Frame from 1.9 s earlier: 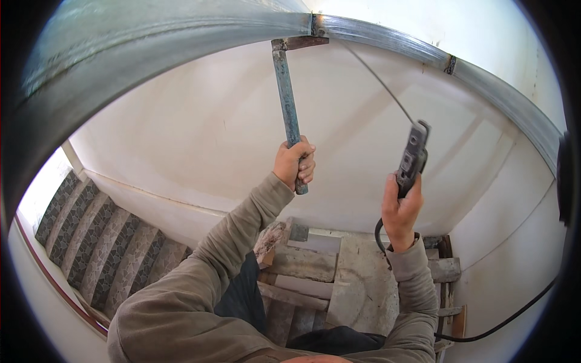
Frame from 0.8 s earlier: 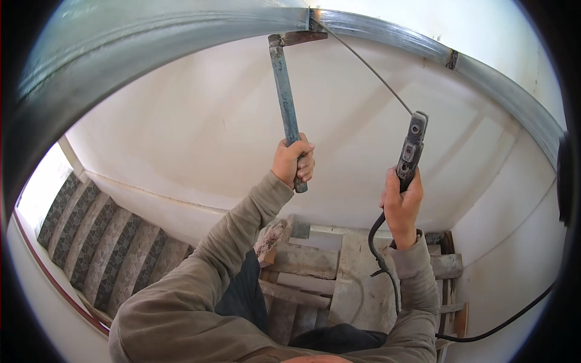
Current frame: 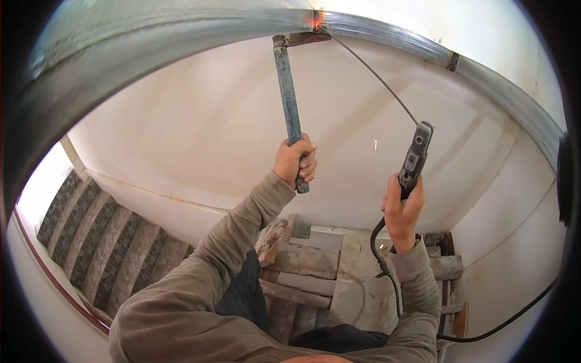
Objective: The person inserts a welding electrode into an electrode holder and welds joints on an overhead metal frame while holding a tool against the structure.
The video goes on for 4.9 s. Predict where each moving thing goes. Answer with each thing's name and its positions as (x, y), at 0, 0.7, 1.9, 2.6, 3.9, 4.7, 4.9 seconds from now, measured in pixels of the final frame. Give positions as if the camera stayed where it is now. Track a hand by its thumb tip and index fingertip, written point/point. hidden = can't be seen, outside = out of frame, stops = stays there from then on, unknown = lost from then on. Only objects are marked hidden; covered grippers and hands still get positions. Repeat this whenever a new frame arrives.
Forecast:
thin welding electrode rod: (378, 77) (368, 74) (367, 80) (365, 78) (370, 73) (372, 82) (372, 72)

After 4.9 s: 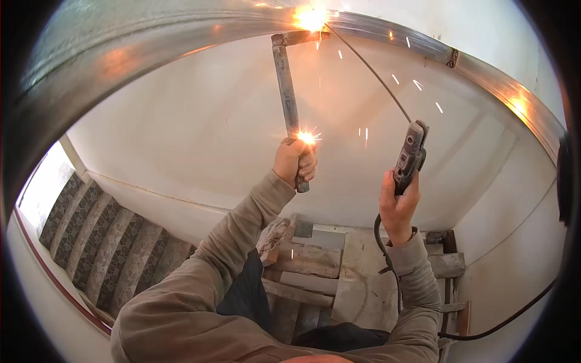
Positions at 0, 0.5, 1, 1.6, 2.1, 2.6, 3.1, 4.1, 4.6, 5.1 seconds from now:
black electrode holder with cable: (410, 158) (406, 152) (406, 152) (409, 150) (406, 148) (407, 148) (408, 147) (411, 148) (405, 142) (405, 142)
thin welding electrode rod: (372, 70) (368, 72) (368, 72) (369, 64) (370, 69) (369, 69) (369, 63) (375, 61) (365, 59) (366, 61)
right hand: (388, 174)/(395, 169) (386, 170)/(392, 165) (385, 171)/(394, 166) (388, 169)/(392, 165) (386, 167)/(391, 164) (387, 168)/(391, 163) (387, 166)/(390, 164) (386, 165)/(389, 161) (384, 161)/(387, 159) (384, 160)/(386, 157)

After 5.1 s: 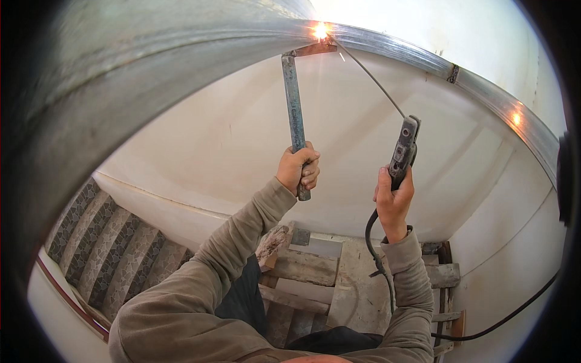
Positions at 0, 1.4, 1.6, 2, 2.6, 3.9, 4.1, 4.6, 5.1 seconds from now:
black electrode holder with cable: (404, 153) (402, 149) (397, 151) (400, 148) (401, 149) (394, 153) (391, 154) (390, 155) (401, 162)
right hand: (383, 171)/(386, 168) (383, 167)/(384, 166) (381, 167)/(385, 166) (382, 164)/(382, 165) (383, 164)/(390, 163) (377, 166)/(377, 167) (372, 169)/(379, 170) (369, 172)/(376, 173) (381, 174)/(387, 168)

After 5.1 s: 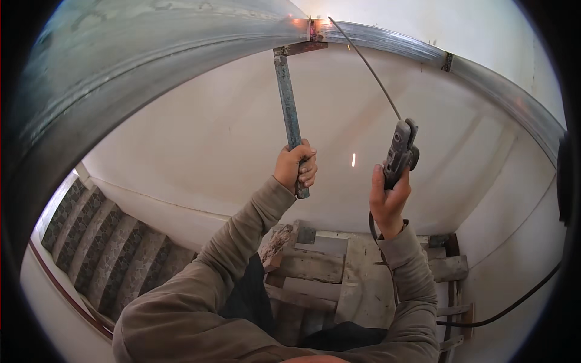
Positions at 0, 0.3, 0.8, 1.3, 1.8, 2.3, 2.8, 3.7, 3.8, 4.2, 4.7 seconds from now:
black electrode holder with cable: (399, 155) (394, 150) (390, 150) (391, 151) (395, 151) (395, 146) (395, 144) (398, 142) (396, 142) stops
thin welding electrode rod: (369, 66) (359, 69) (358, 74) (358, 75) (374, 91) (359, 66) (368, 78) (364, 62) (361, 62) (357, 63) (357, 66)
right hand: (380, 167)/(386, 162) (373, 167)/(381, 160) (371, 165)/(377, 161) (371, 167)/(377, 161) (374, 167)/(380, 162) (376, 162)/(379, 160) (374, 163)/(377, 158) (377, 160)/(380, 157) (375, 160)/(377, 157) stops

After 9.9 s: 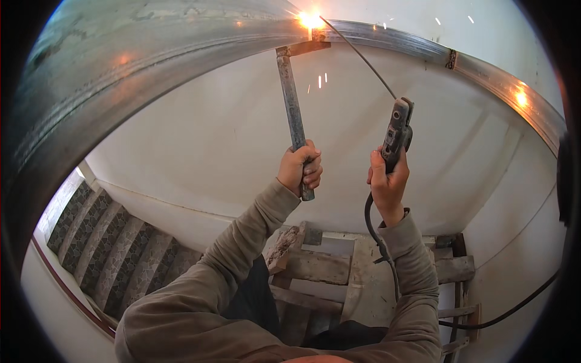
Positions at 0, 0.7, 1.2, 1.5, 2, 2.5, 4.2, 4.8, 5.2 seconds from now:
hammer with blue metal handle: (293, 115) (296, 116) (276, 123) (264, 139) (292, 183) (337, 200) (352, 207) (360, 259) (356, 266)
black electrode holder with cable: (397, 136) (394, 135) (410, 189) (407, 232) (381, 295) (386, 299) (427, 273) (468, 204) (466, 189)
thin welding electrode rod: (362, 55) (365, 69) (381, 117) (396, 189) (383, 252) (389, 249) hidden (460, 110) (452, 107)
left hand: (317, 150)/(307, 158) (319, 150)/(308, 158) (308, 151)/(299, 162) (287, 156)/(281, 169) (308, 221)/(305, 226) (330, 248)/(327, 247) (336, 245)/(334, 243) (339, 281)/(337, 280) (340, 287)/(333, 286)
right hand: (376, 153)/(378, 152) (373, 153)/(376, 155) (394, 208)/(396, 205) (398, 250)/(405, 241) (385, 311)/(388, 305) (408, 309)/(411, 302) (414, 292)/(421, 289) (450, 231)/(458, 229) (453, 211)/(464, 212)

